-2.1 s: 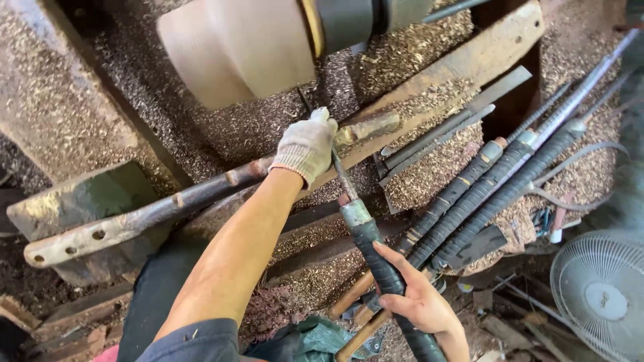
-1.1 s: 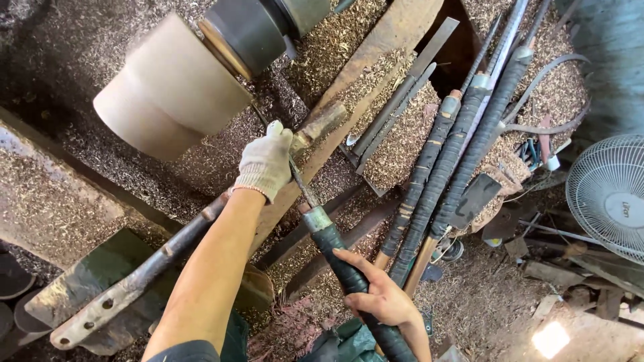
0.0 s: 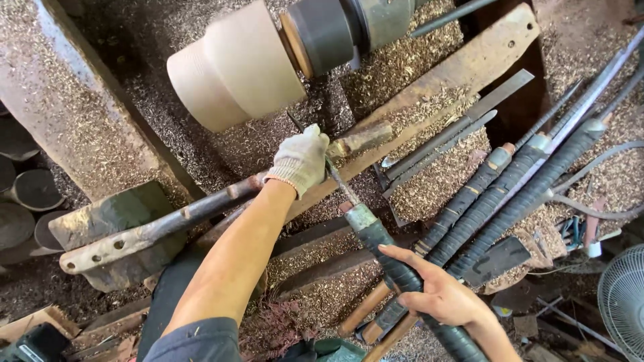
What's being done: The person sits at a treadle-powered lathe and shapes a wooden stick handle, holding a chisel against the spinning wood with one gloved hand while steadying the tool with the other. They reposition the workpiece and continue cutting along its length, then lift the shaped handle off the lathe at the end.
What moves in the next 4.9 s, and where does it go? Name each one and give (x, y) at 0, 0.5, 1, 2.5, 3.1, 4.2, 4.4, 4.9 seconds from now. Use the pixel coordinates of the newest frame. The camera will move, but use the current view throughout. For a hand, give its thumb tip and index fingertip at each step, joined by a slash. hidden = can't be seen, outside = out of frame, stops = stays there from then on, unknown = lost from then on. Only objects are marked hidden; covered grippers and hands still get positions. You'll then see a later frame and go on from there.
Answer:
long turning chisel with black-wrapped handle: (374, 239) (375, 239) (365, 246) (381, 239) (379, 243) (341, 253) (340, 251) (367, 243)
left hand: (314, 157)/(318, 152) (313, 160)/(320, 150) (314, 159)/(320, 148) (311, 156)/(319, 146) (314, 160)/(320, 143) (306, 155)/(315, 137) (304, 152)/(314, 138) (308, 158)/(315, 142)
right hand: (403, 304)/(380, 246) (403, 304)/(381, 248) (382, 315)/(372, 260) (409, 310)/(390, 252) (407, 317)/(391, 259) (345, 327)/(353, 268) (347, 325)/(352, 265) (391, 316)/(378, 259)

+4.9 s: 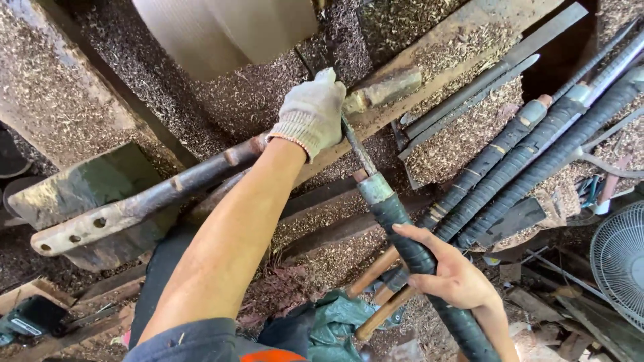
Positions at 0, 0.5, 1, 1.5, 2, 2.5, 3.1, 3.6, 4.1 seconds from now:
long turning chisel with black-wrapped handle: (388, 212) (401, 210) (388, 215) (373, 218) (382, 213) (403, 208) (394, 213) (384, 217) (376, 218)
left hand: (325, 121)/(332, 104) (329, 128)/(335, 105) (333, 126)/(338, 107) (332, 123)/(339, 101) (337, 117)/(341, 102) (338, 121)/(341, 104) stops
right hand: (412, 284)/(398, 228) (428, 283)/(407, 226) (409, 290)/(396, 234) (384, 293)/(382, 238) (396, 286)/(388, 228) (431, 281)/(412, 226) (417, 288)/(403, 233) (402, 290)/(395, 235) (386, 293)/(384, 236)

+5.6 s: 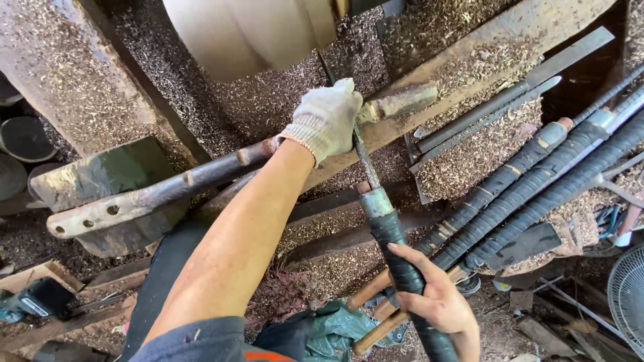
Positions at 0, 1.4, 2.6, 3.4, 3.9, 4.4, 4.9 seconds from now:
long turning chisel with black-wrapped handle: (384, 227) (342, 270) (371, 260) (342, 227) (342, 232) (344, 226) (330, 231)
left hand: (344, 136)/(345, 113) (347, 13)/outside (280, 150)/(294, 122) (317, 124)/(325, 116) (312, 129)/(318, 117) (305, 134)/(318, 116) (313, 125)/(323, 112)
right hand: (399, 304)/(391, 249) (330, 325)/(359, 280) (364, 302)/(389, 251) (333, 276)/(349, 201) (338, 277)/(346, 214) (344, 277)/(348, 213) (322, 277)/(337, 218)

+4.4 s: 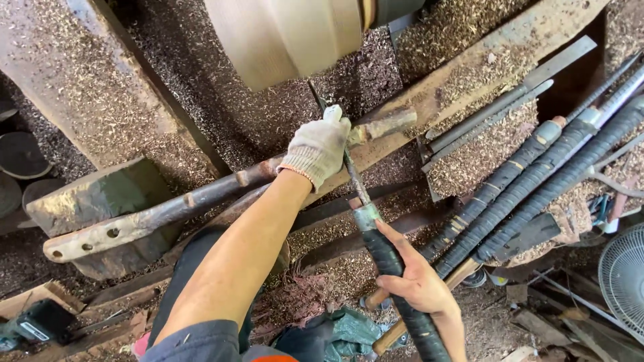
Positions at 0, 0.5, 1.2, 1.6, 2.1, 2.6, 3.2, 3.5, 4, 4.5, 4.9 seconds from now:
long turning chisel with black-wrapped handle: (375, 237) (361, 242) (379, 240) (383, 235) (369, 237) (359, 238) (373, 237) (386, 234) (378, 240) (357, 242) (357, 241)
right hand: (380, 287)/(376, 223) (357, 289)/(365, 229) (384, 284)/(379, 225) (390, 281)/(379, 220) (369, 284)/(371, 226) (356, 285)/(363, 229) (376, 280)/(367, 228) (392, 278)/(377, 231) (379, 283)/(369, 238) (352, 287)/(351, 240) (354, 286)/(351, 239)

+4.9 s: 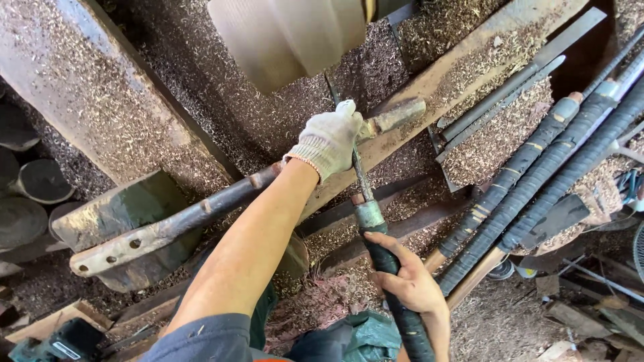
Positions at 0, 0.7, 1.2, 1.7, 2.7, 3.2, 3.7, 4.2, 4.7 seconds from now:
long turning chisel with black-wrapped handle: (375, 236) (415, 223) (399, 230) (381, 237) (408, 227) (412, 227) (394, 232) (388, 237) (414, 225)
left hand: (343, 152)/(348, 130) (357, 151)/(355, 133) (353, 153)/(353, 131) (348, 150)/(354, 131) (358, 152)/(352, 135) (360, 155)/(356, 140) (353, 150)/(354, 131) (354, 152)/(355, 135) (361, 156)/(355, 139)
right hand: (376, 281)/(369, 235) (424, 264)/(405, 224) (404, 276)/(392, 233) (377, 281)/(374, 235) (415, 269)/(398, 230) (421, 269)/(402, 229) (396, 279)/(386, 235) (386, 279)/(380, 236) (421, 266)/(402, 228)

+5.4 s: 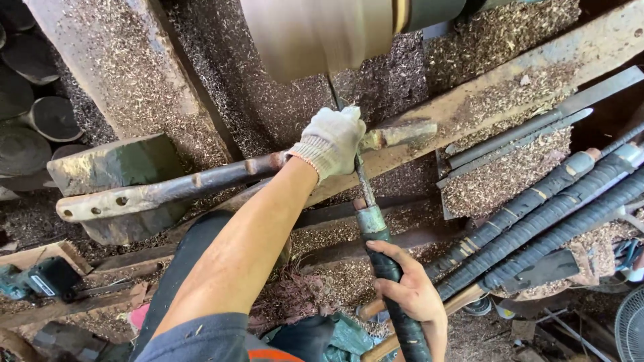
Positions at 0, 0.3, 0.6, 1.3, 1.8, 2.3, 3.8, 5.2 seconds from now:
long turning chisel with black-wrapped handle: (379, 242) (368, 242) (356, 243) (369, 242) (390, 238) (372, 238) (373, 236) (356, 236)
left hand: (348, 158)/(346, 137) (343, 158)/(345, 134) (340, 154)/(347, 135) (347, 156)/(352, 134) (347, 157)/(345, 141) (336, 157)/(336, 140) (340, 150)/(342, 133) (339, 147)/(345, 127)
right hand: (377, 289)/(369, 246) (362, 289)/(361, 244) (345, 288)/(352, 248) (363, 287)/(360, 244) (392, 281)/(380, 244) (374, 285)/(363, 245) (372, 280)/(363, 241) (348, 283)/(352, 247)

